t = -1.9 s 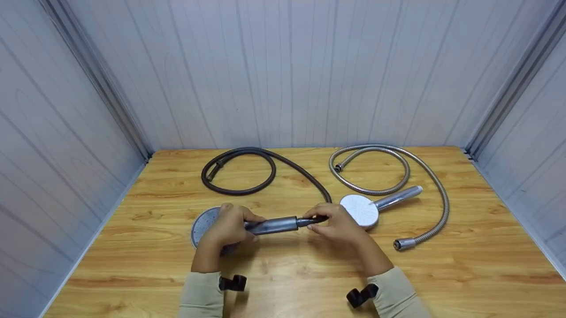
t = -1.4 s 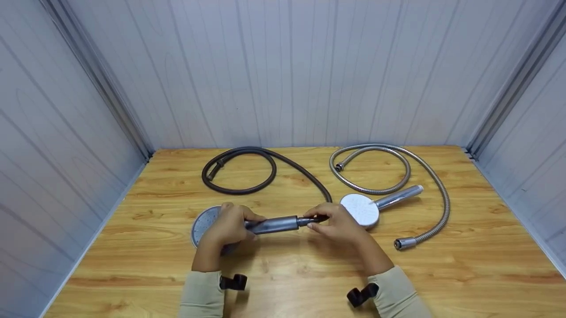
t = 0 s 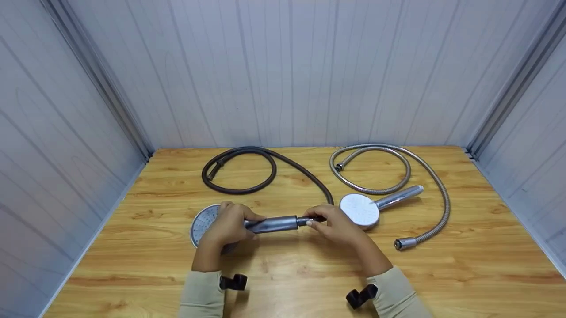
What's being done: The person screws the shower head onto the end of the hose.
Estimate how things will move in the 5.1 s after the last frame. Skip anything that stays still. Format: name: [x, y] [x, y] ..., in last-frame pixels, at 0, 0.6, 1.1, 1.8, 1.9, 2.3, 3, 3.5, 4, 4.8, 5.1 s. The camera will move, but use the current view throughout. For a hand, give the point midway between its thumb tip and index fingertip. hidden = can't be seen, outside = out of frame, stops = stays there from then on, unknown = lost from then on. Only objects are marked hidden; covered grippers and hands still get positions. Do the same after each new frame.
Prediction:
dark gray shower head: [249, 226] [250, 225] [249, 224] [246, 220] [245, 219] [243, 216] [239, 213] stops
left hand: [258, 226] [260, 225] [259, 223] [255, 219] [254, 218] [252, 214] [248, 211] [245, 210] [247, 208] [250, 204] [253, 208]
right hand: [303, 219] [302, 217] [301, 215] [296, 211] [295, 210] [292, 207] [289, 204] [287, 203] [288, 203] [295, 202] [298, 202]

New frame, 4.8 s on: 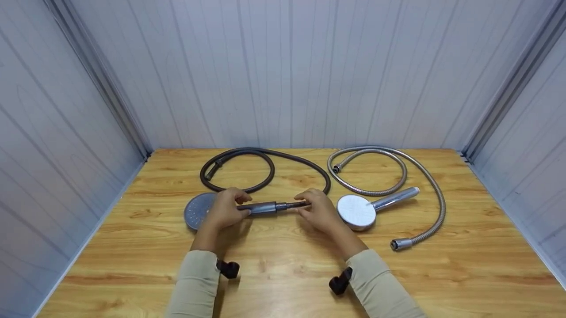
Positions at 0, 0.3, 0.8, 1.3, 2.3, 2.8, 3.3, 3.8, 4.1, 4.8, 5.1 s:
left hand: [248, 204] [251, 208] [255, 212] [265, 216] [283, 219] [294, 219] [300, 218] [305, 219] [309, 219] [315, 218] [320, 217]
right hand: [292, 202] [295, 202] [300, 206] [307, 210] [327, 218] [338, 219] [345, 220] [354, 219] [359, 219] [373, 217] [380, 215]

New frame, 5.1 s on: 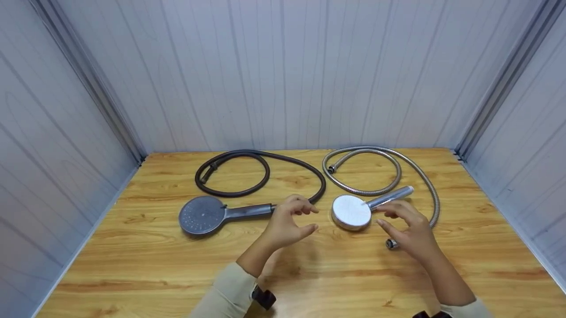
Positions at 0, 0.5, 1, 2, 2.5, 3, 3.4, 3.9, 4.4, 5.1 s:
left hand: [315, 218] [324, 217] [328, 215] [346, 215] [358, 216] [363, 217] [369, 215] [376, 212] [376, 208] [365, 211]
right hand: [375, 215] [387, 215] [394, 219] [402, 224] [401, 229] [401, 233] [400, 237] [398, 239] stops

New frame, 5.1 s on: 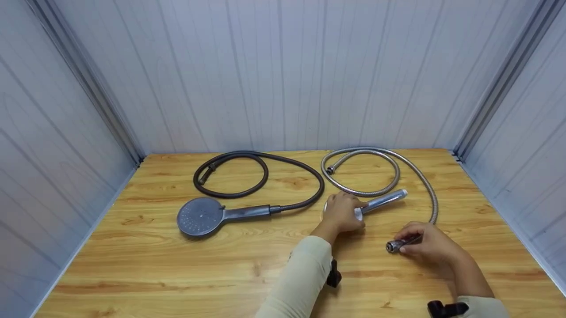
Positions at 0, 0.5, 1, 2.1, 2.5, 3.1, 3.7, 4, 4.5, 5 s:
chrome shower head with white face: [363, 208] [354, 213] [347, 215] [345, 218] [345, 221] [343, 223] [338, 227] [336, 228] [337, 232] [336, 233]
left hand: [363, 212] [355, 212] [350, 213] [353, 215] [352, 219] [351, 222] [345, 225] [344, 227] [344, 232] [343, 233]
right hand: [393, 243] [394, 243] [392, 243] [389, 240] [390, 234] [393, 230] [395, 228] [395, 228] [392, 228] [390, 229]

